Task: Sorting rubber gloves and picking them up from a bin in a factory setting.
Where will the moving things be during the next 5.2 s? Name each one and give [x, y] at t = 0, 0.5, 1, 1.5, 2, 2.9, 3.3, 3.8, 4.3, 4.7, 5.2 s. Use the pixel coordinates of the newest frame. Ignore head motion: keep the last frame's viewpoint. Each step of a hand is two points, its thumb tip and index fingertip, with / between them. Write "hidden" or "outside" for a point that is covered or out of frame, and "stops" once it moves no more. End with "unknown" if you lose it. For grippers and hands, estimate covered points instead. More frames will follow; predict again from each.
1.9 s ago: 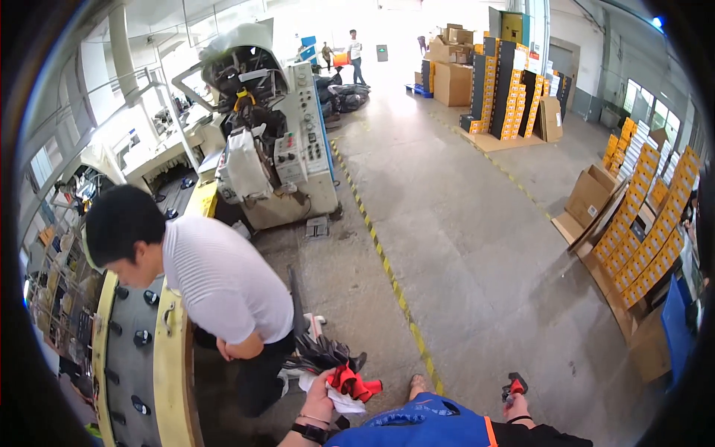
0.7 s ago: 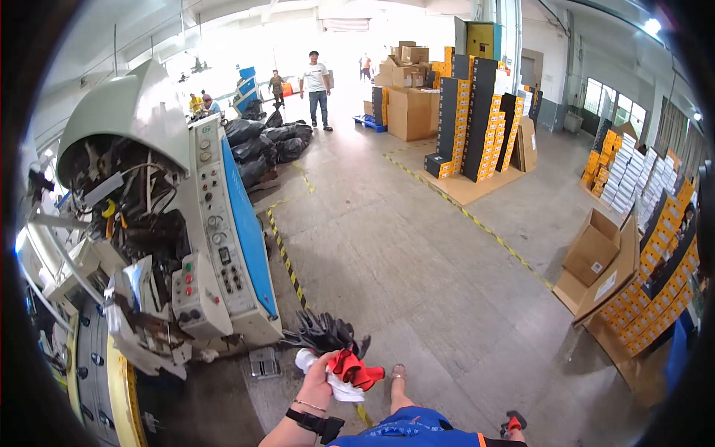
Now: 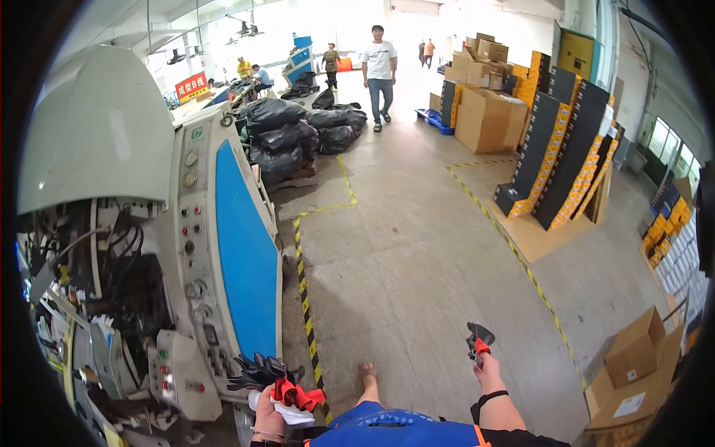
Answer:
bunch of black and red rubber gloves: [277, 382] [351, 201] [336, 165] [336, 123] [334, 104] [360, 86] [341, 109] [352, 92] [355, 77] [345, 78] [334, 70]
white cloth gloves: [288, 411] [349, 227] [342, 178] [336, 130] [336, 109] [355, 90] [331, 105] [345, 90] [356, 78] [347, 79] [337, 72]
worn black and red rubber glove: [479, 340] [491, 327] [450, 206] [383, 121] [376, 111] [403, 110] [397, 94] [405, 100] [387, 88] [376, 80] hidden
left hand: [276, 385]/[281, 386] [351, 203]/[355, 205] [337, 165]/[338, 166] [333, 123]/[336, 124] [333, 103]/[335, 104] [359, 88]/[360, 88] [341, 107]/[342, 108] [351, 91]/[351, 92] [355, 77]/[356, 78] [343, 78]/[344, 78] [335, 70]/[336, 71]
right hand: [481, 355]/[483, 357] [480, 334]/[484, 333] [451, 208]/[453, 212] [389, 123]/[388, 125] [380, 114]/[379, 115] [404, 110]/[403, 111] [399, 94]/[399, 95] [405, 100]/[405, 101] [399, 93]/[399, 94] [378, 81]/[378, 82] [372, 82]/[372, 83]

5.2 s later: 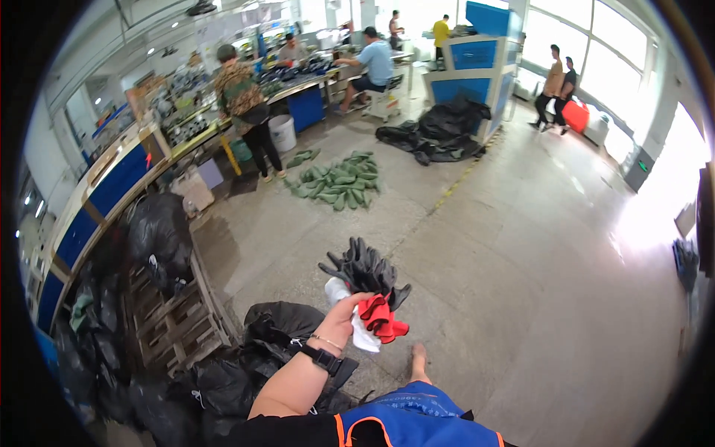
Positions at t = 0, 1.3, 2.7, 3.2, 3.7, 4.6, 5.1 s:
bunch of black and red rubber gloves: [371, 288] [212, 184] [206, 177] [213, 182] [211, 178] [196, 143] [189, 121]
white cloth gloves: [357, 329] [220, 196] [206, 178] [215, 184] [208, 171] [195, 146] [181, 128]
worn black and red rubber glove: hidden [341, 191] [236, 142] hidden hidden hidden hidden
left hand: [371, 295]/[380, 297] [211, 185]/[213, 186] [206, 176]/[207, 178] [214, 181]/[214, 183] [214, 177]/[213, 179] [196, 143]/[197, 145] [189, 123]/[189, 124]
right hand: [509, 415]/[506, 418] [343, 191]/[346, 192] [236, 135]/[237, 135] [222, 120]/[221, 120] [202, 143]/[201, 143] [211, 148]/[211, 151] [190, 122]/[191, 123]

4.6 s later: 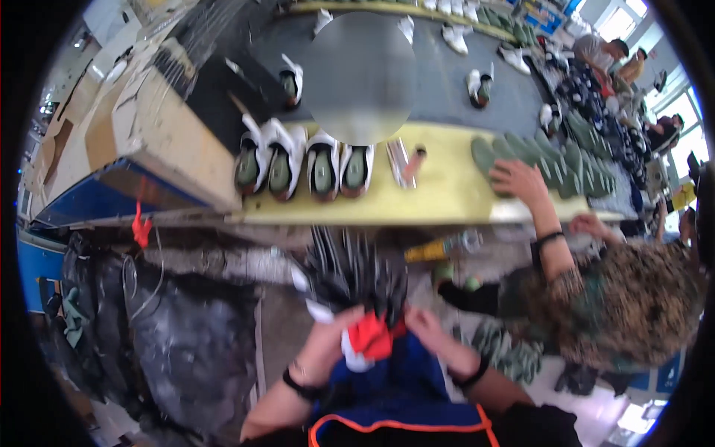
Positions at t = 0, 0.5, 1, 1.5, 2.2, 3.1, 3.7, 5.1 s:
bunch of black and red rubber gloves: [360, 293] [391, 342] [471, 361] [486, 390] [491, 411] [494, 388] [463, 372] outside
white cloth gloves: [351, 351] [311, 353] [375, 387] [333, 330] [432, 301] [295, 360] [388, 421] outside
left hand: [361, 312]/[362, 293] [382, 386]/[381, 345] [394, 404]/[428, 345] [355, 332]/[369, 322] [397, 334]/[414, 308] [292, 350]/[299, 333] [392, 408]/[441, 358] outside
right hand: [401, 321]/[394, 315] [393, 383]/[394, 346] [496, 374]/[464, 358] [502, 410]/[485, 400] [497, 426]/[489, 423] [516, 397]/[501, 394] [454, 403]/[454, 365] outside

